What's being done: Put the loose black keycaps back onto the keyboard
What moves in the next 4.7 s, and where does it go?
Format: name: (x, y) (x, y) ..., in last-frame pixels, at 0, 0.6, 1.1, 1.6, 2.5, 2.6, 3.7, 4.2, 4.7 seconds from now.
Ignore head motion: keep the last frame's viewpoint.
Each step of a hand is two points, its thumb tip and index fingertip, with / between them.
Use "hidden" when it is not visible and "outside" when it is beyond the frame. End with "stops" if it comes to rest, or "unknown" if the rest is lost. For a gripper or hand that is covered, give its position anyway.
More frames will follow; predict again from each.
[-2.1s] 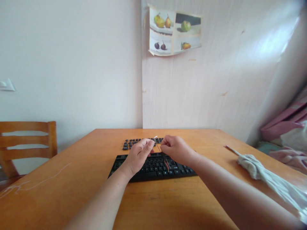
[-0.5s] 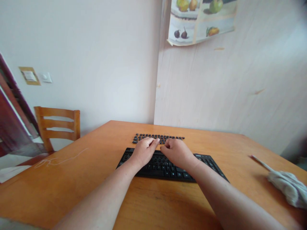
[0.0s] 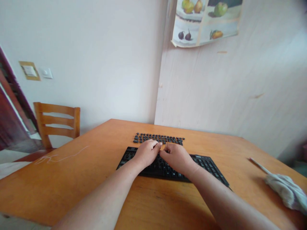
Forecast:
small metal prying tool with dark handle and cord loop: (164, 149) (168, 154) (171, 157) (176, 154) (176, 150) (176, 150) (172, 150) (177, 141) (173, 140)
black keycap: hidden hidden hidden hidden (168, 152) (168, 151) (166, 149) (172, 144) (169, 143)
left hand: (161, 144)/(158, 152) (163, 153)/(163, 155) (163, 155)/(163, 156) (163, 155)/(162, 157) (168, 153)/(168, 150) (167, 153)/(167, 149) (167, 150)/(165, 146) (159, 144)/(157, 141) (155, 148)/(157, 147)
right hand: (163, 151)/(166, 157) (166, 155)/(169, 160) (167, 156)/(170, 162) (172, 153)/(174, 158) (174, 145)/(175, 151) (173, 146)/(174, 150) (169, 152)/(166, 148) (174, 147)/(174, 146) (172, 145)/(171, 144)

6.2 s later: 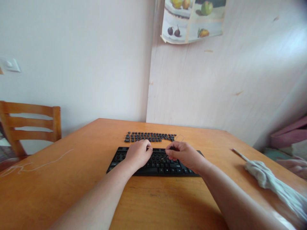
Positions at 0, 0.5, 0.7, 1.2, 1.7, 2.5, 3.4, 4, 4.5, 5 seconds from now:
small metal prying tool with dark handle and cord loop: (172, 149) (171, 153) (171, 153) (169, 153) (174, 149) (178, 146) (166, 141) (167, 138) stops
left hand: (151, 148)/(151, 149) (151, 149)/(151, 151) (152, 150)/(151, 150) (153, 151)/(151, 151) (153, 151)/(152, 151) (162, 152)/(161, 146) (158, 144)/(156, 141) (147, 134)/(146, 136) (147, 136)/(147, 137) (148, 137)/(148, 138)
right hand: (167, 152)/(167, 153) (167, 157)/(166, 159) (165, 157)/(165, 159) (163, 155)/(166, 158) (167, 151)/(170, 154) (170, 142)/(169, 148) (164, 145)/(163, 143) (166, 142)/(165, 141) stops

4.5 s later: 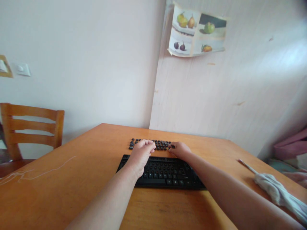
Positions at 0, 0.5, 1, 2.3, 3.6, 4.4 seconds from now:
small metal prying tool with dark handle and cord loop: (172, 146) (171, 146) (172, 145) (182, 161) (184, 156) (217, 143)
black keycap: hidden hidden hidden hidden (175, 160) (166, 153)
left hand: (155, 144)/(155, 145) (156, 145)/(155, 146) (156, 146)/(155, 146) (162, 151)/(160, 152) (176, 162)/(176, 161) (170, 155)/(166, 152)
right hand: (170, 151)/(170, 149) (171, 150)/(170, 150) (172, 149)/(169, 148) (178, 168)/(177, 168) (179, 152)/(179, 157) (208, 139)/(207, 143)

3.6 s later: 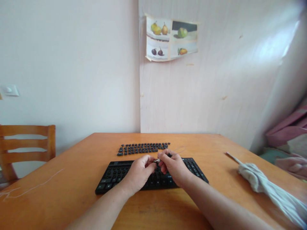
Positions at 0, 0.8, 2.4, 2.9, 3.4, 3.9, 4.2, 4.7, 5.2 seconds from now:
small metal prying tool with dark handle and cord loop: (165, 157) (198, 141) (201, 148) (201, 148) (202, 148) (201, 145) (178, 161) (172, 165) (172, 164)
black keycap: (156, 162) (149, 156) (161, 149) (160, 149) hidden hidden hidden hidden hidden
left hand: (157, 164)/(158, 163) (152, 158)/(150, 155) (161, 151)/(160, 150) (160, 151)/(159, 150) (157, 144)/(156, 145) (155, 152)/(154, 154) (157, 156)/(155, 159) (156, 157)/(155, 161) (157, 159)/(156, 162)
right hand: (160, 153)/(161, 158) (189, 138)/(189, 142) (196, 145)/(194, 149) (195, 145)/(193, 149) (195, 145)/(195, 149) (193, 143)/(195, 148) (171, 160)/(175, 166) (164, 166)/(169, 171) (165, 164)/(170, 169)

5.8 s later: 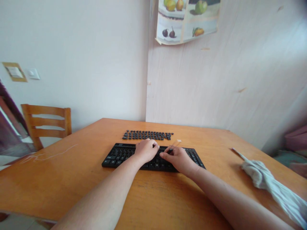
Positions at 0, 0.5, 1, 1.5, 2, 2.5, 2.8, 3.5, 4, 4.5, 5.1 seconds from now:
small metal prying tool with dark handle and cord loop: (169, 152) (168, 151) (170, 151) (175, 148) (177, 147) (179, 145) (176, 151) (176, 150) (199, 139) stops
black keycap: hidden hidden hidden hidden hidden (167, 149) (167, 148) (167, 147) (160, 143) (163, 137) (165, 136)
left hand: (158, 146)/(157, 148) (159, 146)/(157, 148) (159, 147)/(157, 148) (159, 146)/(158, 147) (170, 154)/(171, 154) (167, 152)/(168, 146) (167, 150)/(167, 145) (168, 151)/(170, 149) (160, 145)/(160, 144) (162, 137)/(162, 136) (165, 138)/(165, 137)
right hand: (162, 154)/(165, 156) (163, 153)/(164, 158) (164, 152)/(166, 157) (169, 147)/(171, 156) (169, 147)/(169, 153) (173, 144)/(171, 145) (171, 151)/(168, 149) (171, 150)/(168, 148) (194, 137)/(191, 138) (195, 139)/(192, 141) (196, 139)/(193, 140)

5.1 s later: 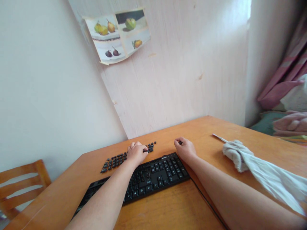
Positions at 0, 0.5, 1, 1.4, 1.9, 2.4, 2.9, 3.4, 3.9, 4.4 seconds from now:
small metal prying tool with dark handle and cord loop: (179, 142) (179, 142) (179, 142) (179, 142) (181, 142) (183, 142) (184, 142) (182, 144) (184, 143) (167, 134)
left hand: (147, 153)/(147, 151) (148, 153)/(148, 152) (147, 153)/(148, 152) (147, 152)/(147, 152) (126, 153)/(127, 155) (90, 172)/(93, 174) (90, 172)/(95, 172) (92, 171)/(99, 172) (90, 171)/(99, 173) (90, 170)/(100, 173)
right hand: (176, 142)/(175, 144) (176, 142)/(175, 144) (176, 142)/(175, 144) (176, 142)/(175, 144) (176, 142)/(176, 144) (176, 142)/(177, 144) (177, 143)/(178, 145) (176, 145)/(177, 147) (177, 145)/(180, 145) (158, 137)/(162, 137)

